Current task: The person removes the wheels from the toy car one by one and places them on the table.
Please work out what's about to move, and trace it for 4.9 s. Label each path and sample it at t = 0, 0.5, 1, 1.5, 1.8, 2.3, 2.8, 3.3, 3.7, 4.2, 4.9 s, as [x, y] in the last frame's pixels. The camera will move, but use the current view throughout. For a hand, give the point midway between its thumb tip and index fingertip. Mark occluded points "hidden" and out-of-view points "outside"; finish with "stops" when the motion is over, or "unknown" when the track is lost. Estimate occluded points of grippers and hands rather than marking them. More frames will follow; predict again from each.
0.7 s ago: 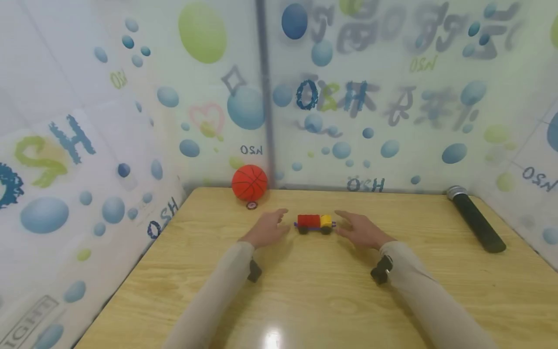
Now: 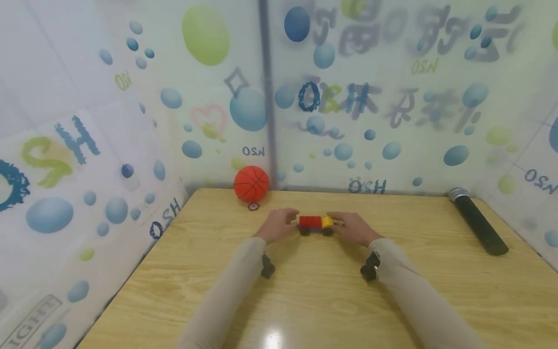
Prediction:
small black toy wheel: [328, 232] [327, 232] [330, 229] [329, 230] [328, 229] [326, 226] [322, 215] stops
small black toy wheel: [305, 232] [304, 232] [307, 233] [307, 238] [306, 239] [307, 241] [313, 239] [318, 239] [317, 241] stops
left hand: [294, 218] [297, 220] [300, 219] [315, 226] [316, 225] [315, 220] [313, 213] [315, 214] [315, 216] stops
right hand: [324, 220] [323, 221] [324, 218] [322, 219] [318, 221] [316, 214] [319, 209] [313, 212] [312, 214] [310, 220] [310, 219]

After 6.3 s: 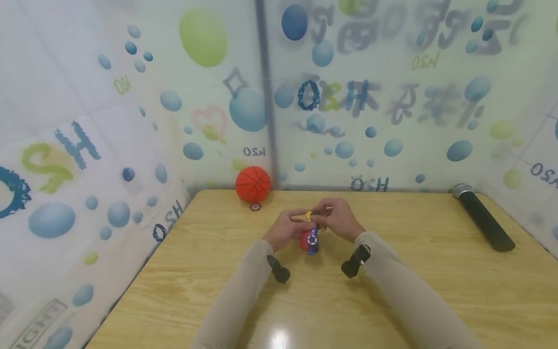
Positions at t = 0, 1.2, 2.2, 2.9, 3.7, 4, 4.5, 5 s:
red, yellow and blue toy car: [309, 233] [301, 223] [301, 225] [301, 225] [302, 223] stops
small black toy wheel: [315, 215] [325, 212] [343, 220] [348, 219] stops
left hand: [310, 218] [301, 209] stops
right hand: [306, 216] [320, 209] [340, 219] [344, 217] [338, 206] [327, 206] [311, 220] [305, 231]

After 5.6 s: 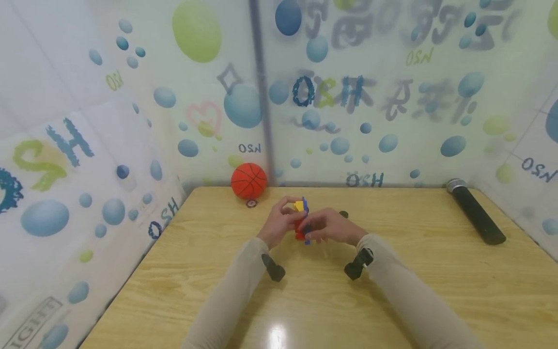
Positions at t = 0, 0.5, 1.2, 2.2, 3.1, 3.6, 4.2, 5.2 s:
small black toy wheel: [308, 229] [306, 229] [314, 213] [339, 210] [352, 213] [352, 213] [352, 214] hidden
right hand: [297, 234] [295, 236] [303, 220] [333, 213] [347, 215] [347, 215] [347, 215] [335, 213]

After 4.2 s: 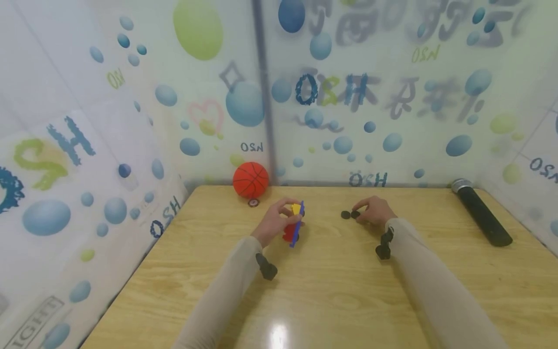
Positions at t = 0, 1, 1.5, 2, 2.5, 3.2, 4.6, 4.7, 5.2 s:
red, yellow and blue toy car: [295, 224] [296, 220] [298, 220] [298, 218] [301, 219] [301, 220] [316, 228] [316, 227] [312, 225]
small black toy wheel: hidden hidden hidden hidden hidden hidden [329, 225] [329, 224] [319, 215]
left hand: [297, 209] [297, 206] [294, 203] [293, 203] [296, 204] [295, 207] [315, 224] [314, 224] [310, 212]
right hand: [350, 215] [337, 213] [319, 217] [306, 223] [301, 229] [297, 230] [315, 206] stops

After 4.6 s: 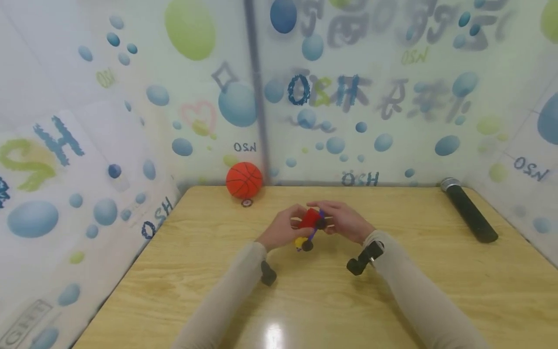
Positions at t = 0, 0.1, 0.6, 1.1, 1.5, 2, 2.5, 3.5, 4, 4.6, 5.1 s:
red, yellow and blue toy car: [309, 227] [309, 226] [305, 224] [305, 226] [305, 229] [302, 232] [300, 231] [290, 225] stops
small black toy wheel: [322, 224] [322, 223] [312, 215] [313, 209] [313, 212] [311, 217] [311, 215] [332, 213] [350, 209] [359, 213] [359, 214]
small black toy wheel: [307, 245] [308, 244] [307, 239] [310, 238] [309, 242] [305, 245] [301, 243] [291, 237] [292, 238] stops
left hand: [308, 224] [307, 223] [303, 211] [305, 211] [308, 216] [308, 220] [306, 217] [291, 212] stops
right hand: [308, 205] [307, 204] [305, 203] [302, 209] [301, 215] [301, 220] [301, 220] [324, 215] [344, 212] [354, 215] [354, 215]

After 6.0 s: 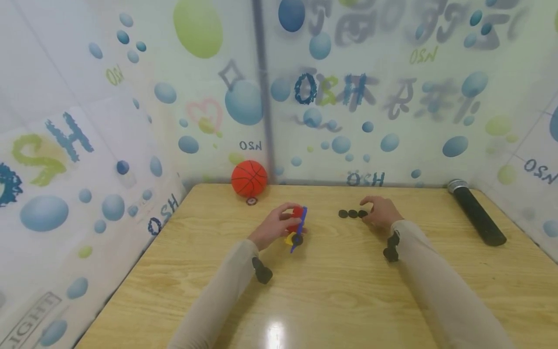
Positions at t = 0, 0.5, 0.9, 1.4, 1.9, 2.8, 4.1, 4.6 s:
right hand: [357, 212] [354, 208] [348, 208] [334, 210] [315, 218] [299, 233] [293, 239] [293, 238]

